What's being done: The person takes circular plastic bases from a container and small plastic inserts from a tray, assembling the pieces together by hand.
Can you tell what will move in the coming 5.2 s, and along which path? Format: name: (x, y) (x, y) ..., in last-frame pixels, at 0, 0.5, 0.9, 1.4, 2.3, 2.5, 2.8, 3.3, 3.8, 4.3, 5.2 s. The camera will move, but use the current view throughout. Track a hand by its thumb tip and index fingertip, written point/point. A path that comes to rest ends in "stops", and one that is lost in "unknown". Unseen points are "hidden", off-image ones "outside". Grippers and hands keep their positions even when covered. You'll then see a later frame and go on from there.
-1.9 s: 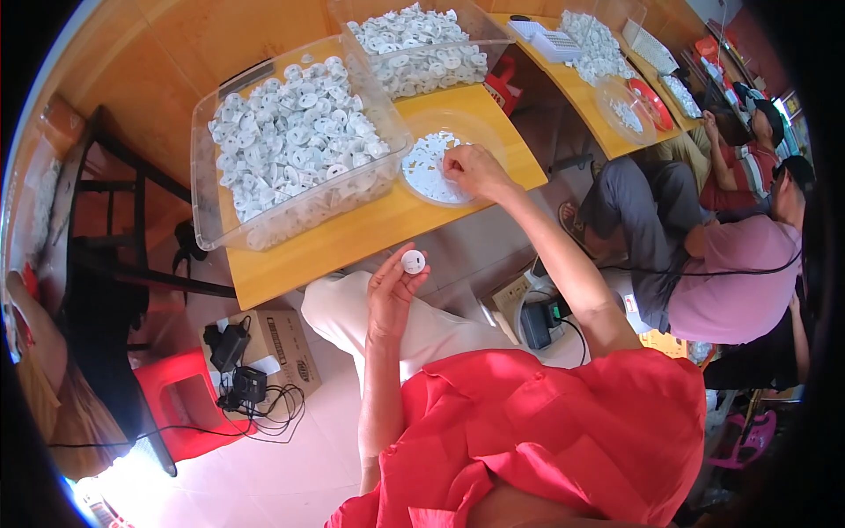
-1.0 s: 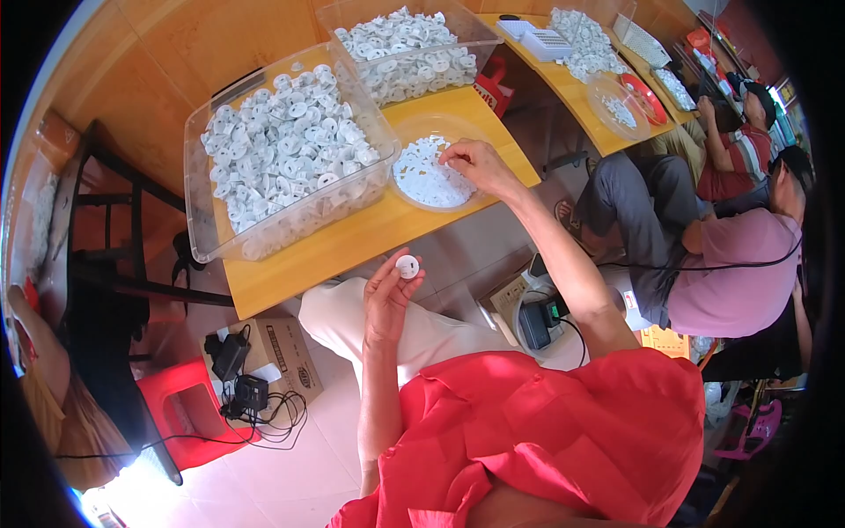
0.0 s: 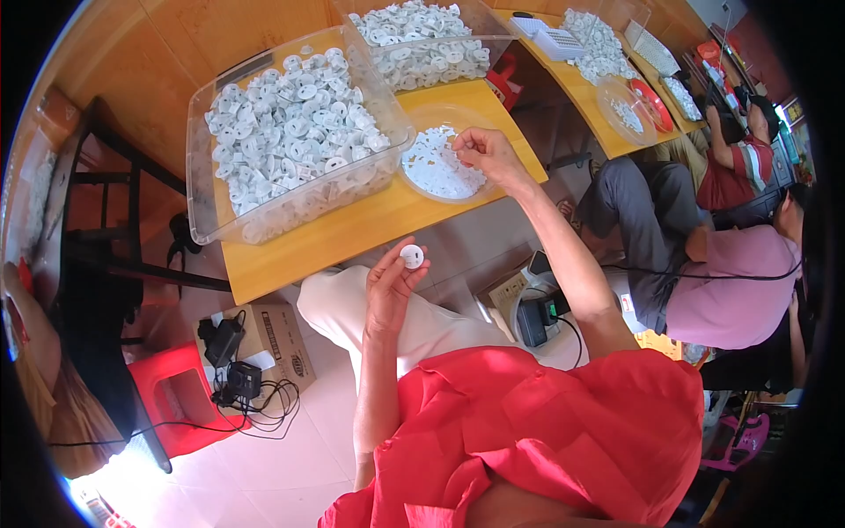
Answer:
white circular plastic base: (412, 256) (413, 256) (413, 255) (416, 256) (417, 255) (417, 256) (414, 256) (416, 260) (419, 263) (418, 259) (433, 268)
right hand: (458, 155)/(455, 151) (460, 158)/(457, 155) (460, 157)/(458, 155) (460, 162)/(460, 159) (433, 251)/(434, 240) (431, 251)/(434, 240) (429, 255)/(428, 244) (429, 254)/(425, 247) (426, 257)/(425, 249) (429, 256)/(432, 253) (432, 278)/(424, 252)

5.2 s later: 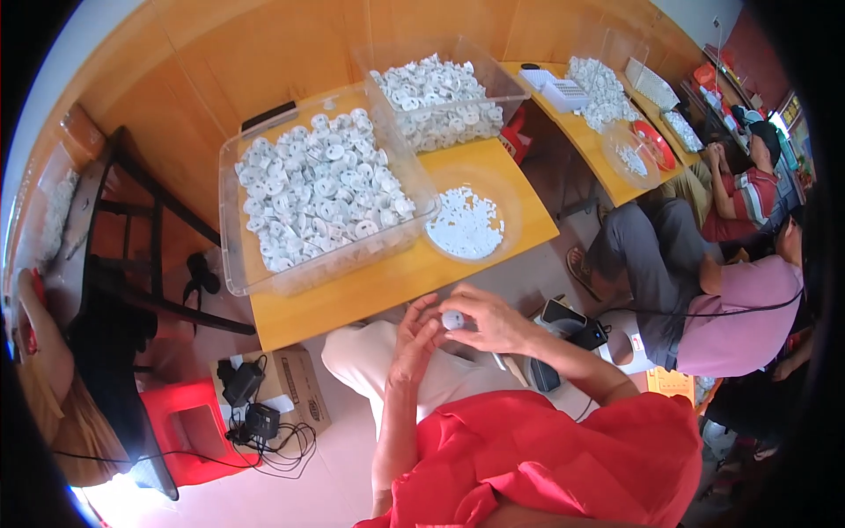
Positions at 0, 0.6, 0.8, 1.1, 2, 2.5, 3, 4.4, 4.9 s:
right hand: (452, 330)/(445, 306) (405, 141)/(400, 133) (369, 181)/(362, 176) (366, 195)/(362, 192) (446, 318)/(436, 311) (465, 259)/(463, 251) (461, 232)/(456, 230) (461, 223)/(457, 220) (467, 220)/(466, 218)

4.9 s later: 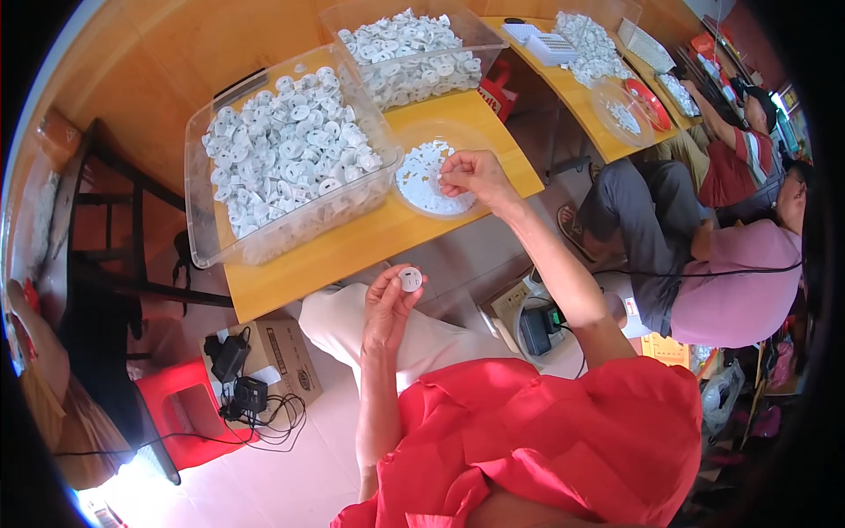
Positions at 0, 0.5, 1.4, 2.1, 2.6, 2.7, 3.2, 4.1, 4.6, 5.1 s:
small white plastic insert: (440, 177) (432, 209) (416, 276) hidden hidden hidden hidden hidden hidden hidden
left hand: (396, 278)/(407, 265) (396, 278)/(406, 263) (399, 279)/(400, 263) (410, 283)/(407, 268) stops
right hand: (445, 177)/(444, 175) (442, 183)/(441, 179) (421, 275)/(417, 270) (425, 278)/(423, 268) (427, 278)/(433, 275) (426, 278)/(432, 274) (421, 286)/(419, 263) (388, 35)/(393, 19) (348, 182)/(340, 171) (341, 166)/(333, 161)

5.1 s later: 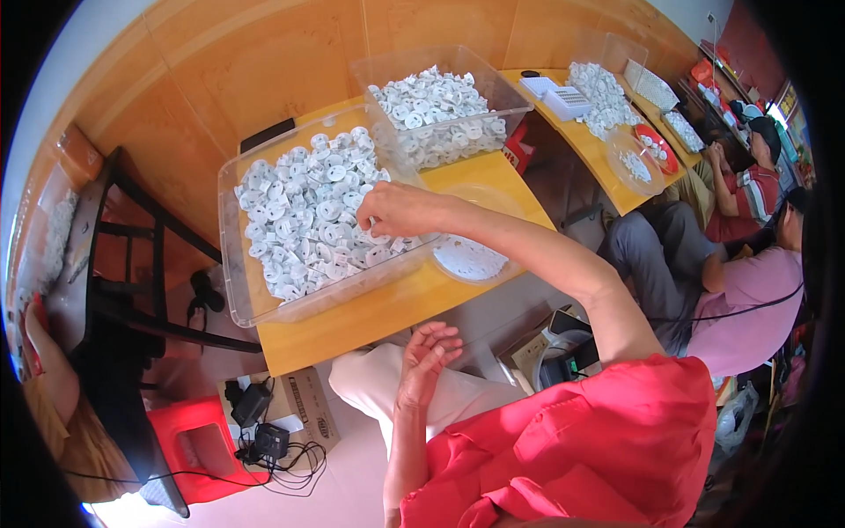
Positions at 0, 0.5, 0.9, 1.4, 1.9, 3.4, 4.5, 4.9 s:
white circular plastic base: hidden (450, 316) (448, 340) (442, 339) (439, 341) (440, 342) (447, 341) (448, 341)
left hand: (442, 349)/(441, 325) (429, 342)/(437, 322) (437, 343)/(441, 324) (427, 345)/(434, 324) (422, 345)/(434, 325) (424, 343)/(437, 326) (445, 350)/(439, 331) (449, 352)/(439, 333)
right hand: (379, 230)/(370, 225) (452, 308)/(443, 304) (457, 332)/(455, 324) (473, 248)/(470, 243) (471, 249)/(468, 246) (477, 236)/(472, 232) (458, 337)/(458, 334) (459, 338)/(460, 336)

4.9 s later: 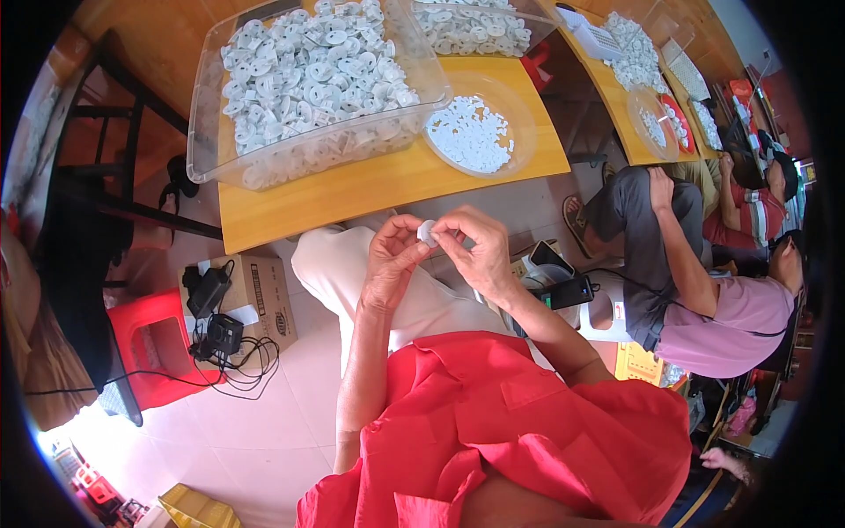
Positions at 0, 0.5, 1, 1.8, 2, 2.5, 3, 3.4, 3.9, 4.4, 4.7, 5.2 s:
white circular plastic base: (426, 232) (428, 232) (431, 235) (426, 232) (424, 235) (426, 236) (449, 238) (491, 66) hidden hidden hidden hidden
left hand: (426, 245)/(418, 222) (431, 249)/(421, 225) (434, 250)/(423, 226) (430, 249)/(420, 225) (424, 254)/(415, 229) (420, 248)/(412, 223) (419, 247)/(417, 216) (417, 241)/(419, 220) (414, 242)/(416, 220) (408, 244)/(410, 222) (416, 240)/(418, 220) (415, 239)/(419, 221)
right hand: (440, 231)/(441, 228) (438, 237)/(440, 231) (444, 233)/(449, 231) (441, 231)/(444, 229) (437, 236)/(441, 234) (434, 245)/(437, 224) (453, 254)/(449, 227) (493, 81)/(495, 64) (389, 62)/(386, 54) (363, 103)/(352, 102) (373, 110)/(370, 107) (376, 77)/(373, 68)

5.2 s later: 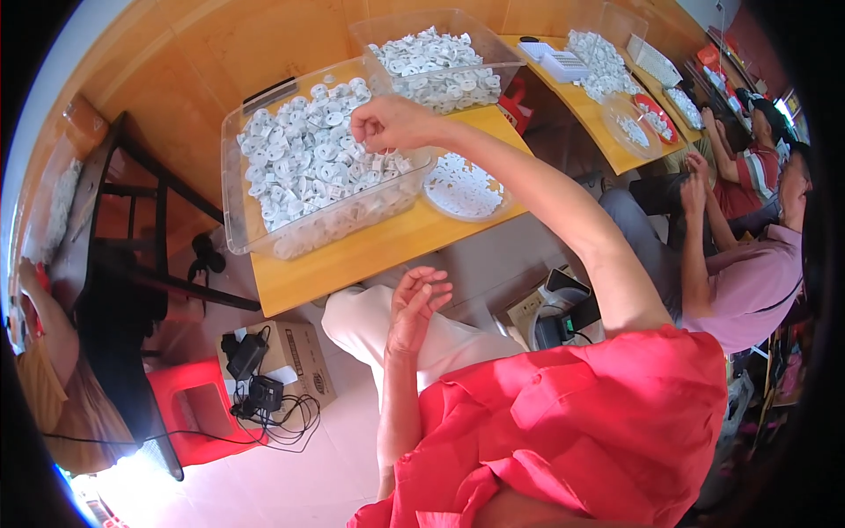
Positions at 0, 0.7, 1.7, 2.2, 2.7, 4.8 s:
small white plastic insert: hidden hidden hidden (453, 185) (444, 275) hidden
right hand: (371, 153)/(367, 146) (449, 290)/(449, 282) (458, 188)/(453, 187) (460, 189)/(458, 186) (451, 276)/(446, 271) (449, 281)/(455, 278)

